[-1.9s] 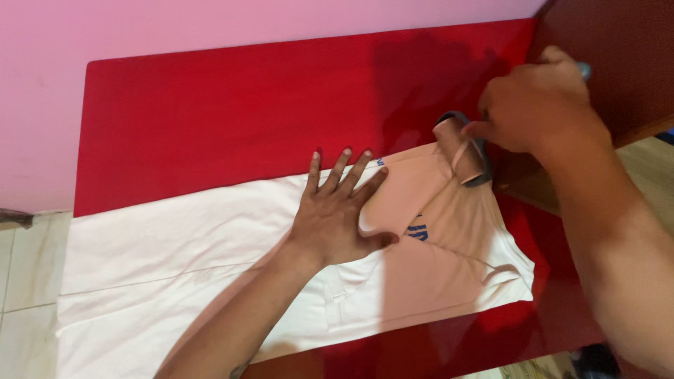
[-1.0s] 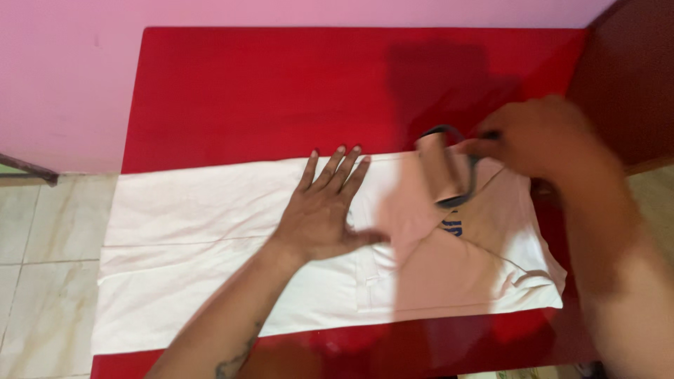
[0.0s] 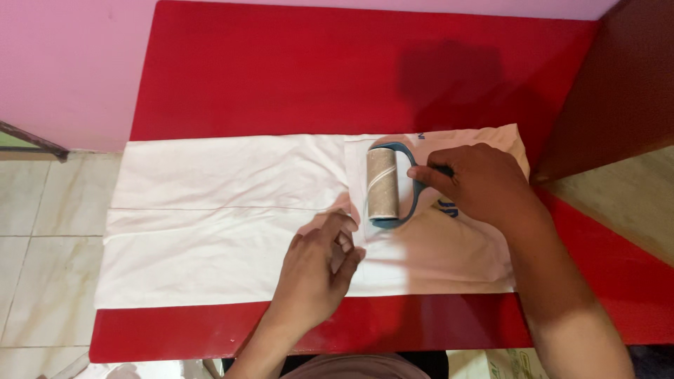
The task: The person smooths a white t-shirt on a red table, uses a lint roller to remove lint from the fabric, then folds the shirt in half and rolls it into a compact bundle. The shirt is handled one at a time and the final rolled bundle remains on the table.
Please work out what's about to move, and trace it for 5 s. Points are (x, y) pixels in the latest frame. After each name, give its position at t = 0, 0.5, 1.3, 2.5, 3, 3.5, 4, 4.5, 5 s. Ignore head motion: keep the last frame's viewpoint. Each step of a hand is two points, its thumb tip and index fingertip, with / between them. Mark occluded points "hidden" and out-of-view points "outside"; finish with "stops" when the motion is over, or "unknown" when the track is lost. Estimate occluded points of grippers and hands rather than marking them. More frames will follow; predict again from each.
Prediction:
lint roller with blue handle: (398, 182) (425, 133) (435, 196) (375, 164) (329, 152) (333, 152) (311, 153) (289, 160) (282, 192)
left hand: (357, 252)/(351, 232) (384, 257)/(384, 245) (369, 242)/(349, 251) (321, 250)/(315, 216) (273, 214)/(280, 197) (278, 201)/(253, 144) (271, 202)/(240, 137) (262, 191)/(255, 139) (233, 185)/(231, 145)
right hand: (416, 172)/(440, 182) (436, 193)/(447, 166) (457, 194)/(473, 202) (390, 151)/(399, 139) (340, 141)/(357, 141) (343, 142)/(360, 134) (324, 145)/(344, 137) (299, 154)/(317, 141) (296, 187)/(316, 176)

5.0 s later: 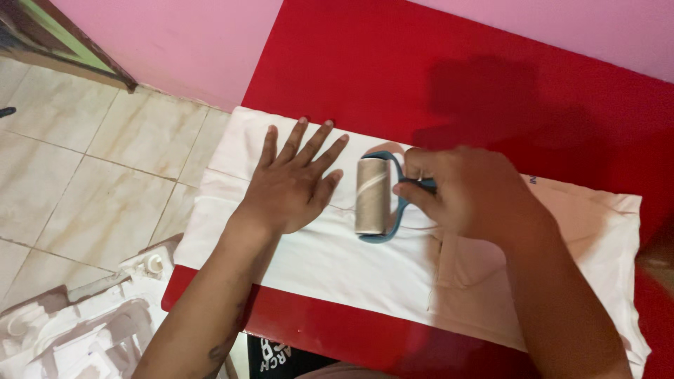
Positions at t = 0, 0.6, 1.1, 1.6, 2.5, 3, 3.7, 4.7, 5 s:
white t-shirt: (409, 234) (384, 245) (371, 253) (347, 259) (353, 249) (381, 240) (371, 230) (344, 243) (355, 246)
lint roller with blue handle: (385, 195) (351, 169) (297, 169) (228, 165) (339, 182) (304, 169) (378, 206) (249, 189) (284, 209)
left hand: (338, 176)/(343, 137) (256, 184)/(251, 151) (196, 132)/(203, 147) (177, 134)/(182, 128) (207, 174)/(207, 136) (242, 173)/(239, 136) (260, 195)/(268, 174) (166, 221)/(171, 184) (188, 245)/(194, 203)
right hand: (404, 194)/(421, 189) (356, 162)/(379, 162) (284, 161)/(313, 160) (218, 159)/(249, 162) (337, 177)/(358, 184) (302, 162)/(326, 164) (386, 210)/(414, 217) (248, 191)/(269, 190) (278, 211)/(299, 206)

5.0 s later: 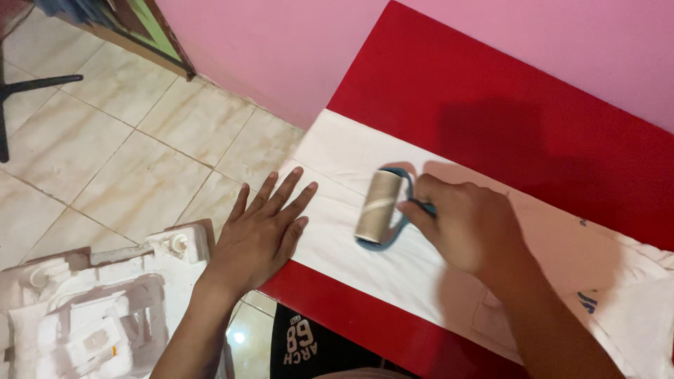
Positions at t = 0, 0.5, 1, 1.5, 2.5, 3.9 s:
white t-shirt: (469, 256) (464, 257) (465, 257) (459, 253) (454, 256) (516, 247)
lint roller with blue handle: (391, 207) (397, 214) (306, 222) (322, 156) (455, 95) (455, 95)
left hand: (303, 223)/(312, 185) (258, 220)/(276, 176) (250, 234)/(258, 194) (282, 166)/(300, 185) (265, 179)/(281, 205) (426, 285)/(434, 262)
right hand: (400, 208)/(417, 207) (408, 219)/(432, 227) (313, 225)/(330, 215) (332, 152)/(350, 161) (328, 122)/(331, 110) (472, 158)/(454, 153)

